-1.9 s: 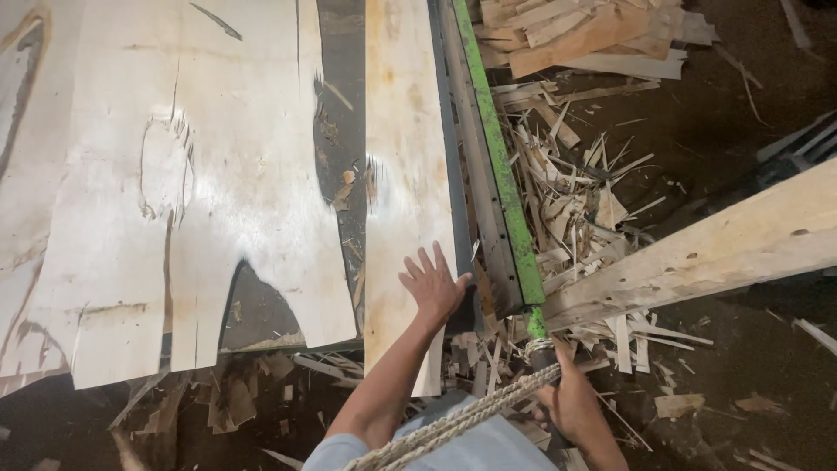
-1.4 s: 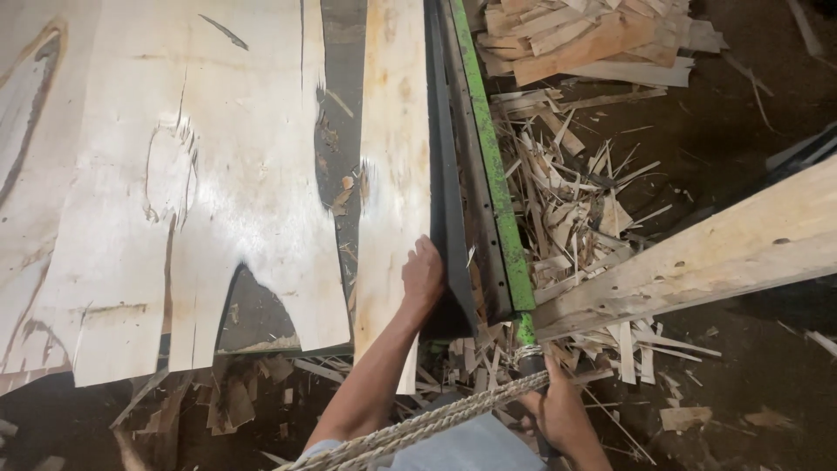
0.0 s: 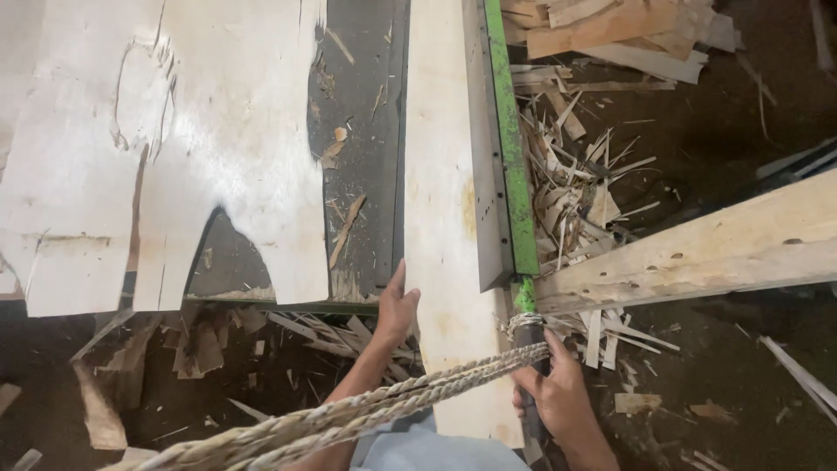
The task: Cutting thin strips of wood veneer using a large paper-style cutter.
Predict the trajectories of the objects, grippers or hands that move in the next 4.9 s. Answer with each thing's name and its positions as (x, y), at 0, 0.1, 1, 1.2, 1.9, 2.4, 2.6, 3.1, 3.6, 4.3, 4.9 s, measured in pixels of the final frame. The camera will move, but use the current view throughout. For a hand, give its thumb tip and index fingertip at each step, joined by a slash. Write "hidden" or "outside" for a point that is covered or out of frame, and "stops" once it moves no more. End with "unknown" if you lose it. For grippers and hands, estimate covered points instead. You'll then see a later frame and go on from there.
green cutter blade arm with handle: (510, 150) (509, 148) (491, 147) (490, 153) (489, 162) (493, 171) (485, 177) (485, 183) (486, 184) (484, 193) (507, 186)
wide veneer piece with brown knot: (442, 203) (440, 201) (439, 184) (438, 184) (437, 186) (443, 184) (442, 185) (443, 184) (443, 183) (499, 200) hidden
left hand: (416, 287)/(402, 257) (416, 285)/(405, 258) (424, 254)/(412, 228) (426, 249)/(414, 226) (431, 247)/(422, 220) (435, 245)/(423, 223) (438, 249)/(426, 225) (439, 250)/(426, 225) (443, 252)/(435, 217) (438, 251)/(436, 220) (442, 246)/(433, 212)
right hand: (514, 366)/(519, 334) (513, 363)/(518, 338) (490, 355)/(498, 318) (490, 357)/(497, 319) (486, 350)/(499, 316) (487, 341)/(506, 312) (477, 345)/(495, 317) (471, 339)/(485, 322) (479, 340)/(493, 317) (471, 353)/(487, 340) (533, 341)/(498, 329)

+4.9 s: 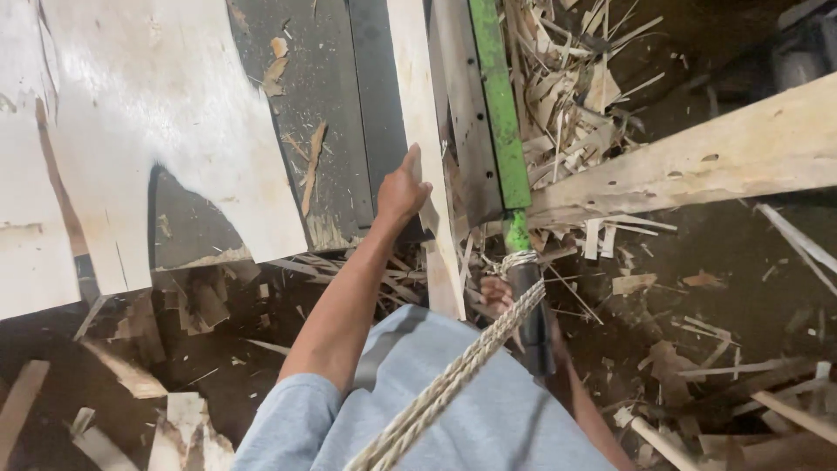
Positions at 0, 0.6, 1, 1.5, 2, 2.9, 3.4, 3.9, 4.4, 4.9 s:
green cutter blade arm with handle: (498, 105) (477, 114) (519, 52) (519, 52) (519, 52) (519, 52) (519, 52) (440, 75) (443, 76) (432, 117)
wide veneer piece with brown knot: hidden hidden (465, 107) (494, 58) (535, 3) (158, 5) stops
narrow tapered veneer strip: (417, 111) (418, 100) (403, 74) (391, 51) (368, 63) (349, 42) (201, 63) (152, 160) (173, 136) (168, 136)
left hand: (426, 187)/(412, 146) (437, 200)/(408, 155) (419, 189)/(396, 159) (396, 182)/(393, 174) (376, 196)/(373, 183) (384, 151)/(375, 132) (270, 110)/(264, 93) (292, 137)/(285, 135) (300, 118)/(296, 119) (297, 115)/(292, 115)
right hand: (536, 294)/(496, 278) (460, 251)/(455, 248) (471, 272)/(467, 272) (510, 274)/(508, 263) (602, 141)/(589, 108) (428, 263)/(421, 256) (473, 231)/(467, 229) (484, 281)/(499, 239) (482, 321)/(526, 251) (452, 308)/(474, 281)

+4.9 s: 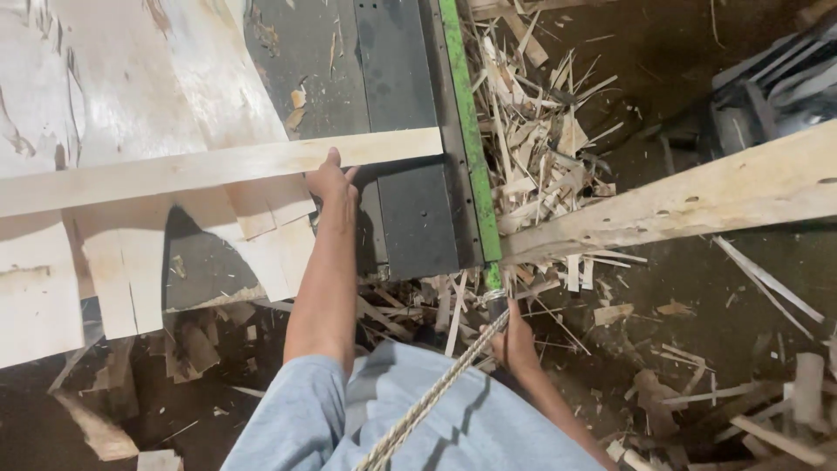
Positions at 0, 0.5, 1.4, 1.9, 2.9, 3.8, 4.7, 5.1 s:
green cutter blade arm with handle: (473, 150) (478, 113) (484, 103) (485, 113) (495, 113) (489, 130) (484, 147) (483, 49)
narrow tapered veneer strip: (209, 169) (332, 145) (283, 136) (291, 176) (225, 197) (176, 136) (145, 183) (112, 205)
left hand: (332, 149)/(325, 149) (351, 242)/(343, 237) (275, 249)/(270, 205) (255, 285)/(245, 255) (139, 305)/(131, 307) (190, 146)/(149, 141) (156, 191)/(135, 186) (164, 214)/(145, 218)
right hand: (483, 328)/(502, 302) (493, 319)/(513, 290) (492, 318)/(515, 292) (498, 328)/(512, 304) (505, 324)/(525, 297) (501, 323)/(517, 293) (492, 335)/(510, 320) (519, 298)/(499, 292)

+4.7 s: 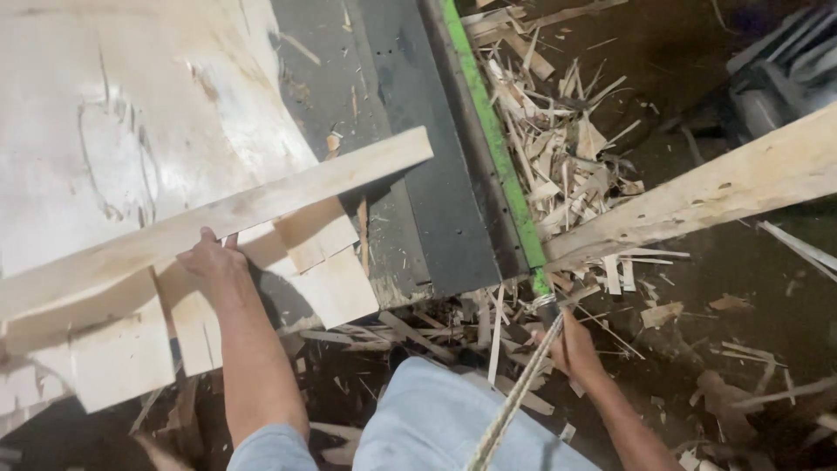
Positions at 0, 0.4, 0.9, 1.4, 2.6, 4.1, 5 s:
green cutter blade arm with handle: (498, 154) (485, 68) stops
wide veneer piece with brown knot: (259, 118) (259, 118) (259, 118) (259, 118) (176, 101) (372, 180) (473, 187)
narrow tapered veneer strip: (196, 228) (171, 249) (192, 308) outside hidden hidden hidden
left hand: (206, 234)/(187, 232) (216, 252)/(198, 259) (200, 330)/(192, 326) outside outside (414, 299)/(448, 299) (474, 340)/(462, 308)
right hand: (534, 332)/(550, 316) (556, 292)/(534, 290) (452, 296)/(451, 293) (57, 463)/(54, 402) (304, 225)/(318, 209) (441, 392)/(443, 351) (522, 355)/(520, 338)

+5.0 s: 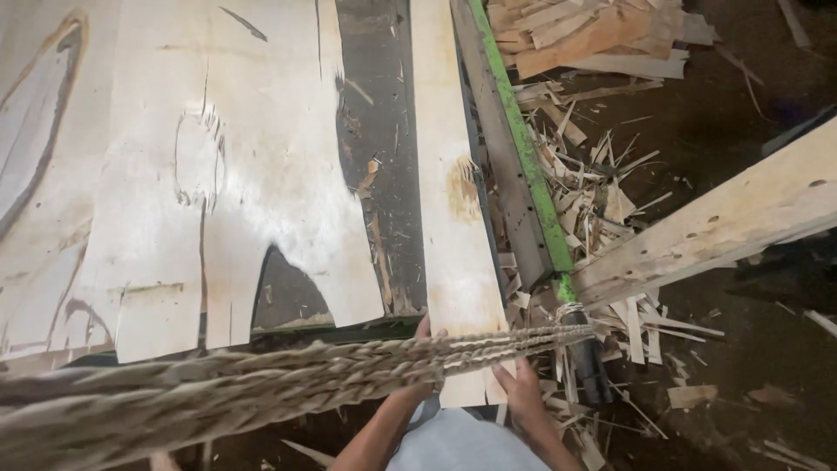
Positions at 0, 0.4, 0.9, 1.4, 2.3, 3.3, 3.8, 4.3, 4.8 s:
green cutter blade arm with handle: (526, 150) (531, 159) (566, 143) (571, 147) (541, 159) (536, 152) (544, 166) (557, 152) (546, 167)
wide veneer piece with brown knot: (449, 190) (470, 194) (507, 206) (513, 196) (496, 189) (489, 173) (495, 172) stops
left hand: (446, 334)/(440, 307) (481, 345)/(464, 314) (511, 354)/(511, 343) (531, 329)/(520, 308) (529, 311)/(517, 293) (521, 276)/(513, 255) (518, 256)/(503, 239) (528, 260)/(499, 233) (534, 263)/(502, 232)
right hand: (498, 365)/(499, 350) (618, 352)/(577, 349) (617, 354)/(627, 357) (616, 356)/(621, 347) (597, 351)/(598, 335) (619, 346)/(625, 300) (612, 353)/(617, 315) (627, 344)/(634, 308) (595, 351)/(604, 326)

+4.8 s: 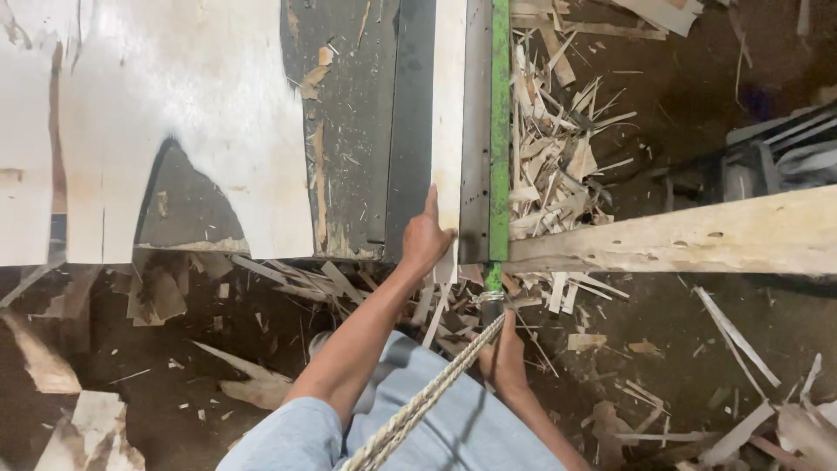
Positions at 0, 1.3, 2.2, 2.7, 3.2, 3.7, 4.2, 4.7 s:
green cutter blade arm with handle: (500, 137) (537, 120) (561, 90) stops
wide veneer piece with brown knot: (449, 105) (453, 95) (453, 100) (371, 108) (390, 150) (348, 68) (340, 66) outside
left hand: (450, 228)/(428, 182) (439, 234)/(434, 211) (449, 214)/(447, 213) (404, 187)/(409, 174) (401, 186)/(396, 165) (387, 196)/(381, 174) (395, 214)/(388, 190) (183, 278)/(164, 258)
right hand: (477, 335)/(494, 313) (507, 334)/(517, 314) (433, 342)/(425, 325) (439, 328)/(435, 327) (442, 328)/(444, 313) (417, 330)/(415, 333) (416, 328)/(417, 307) (358, 303)/(354, 291)

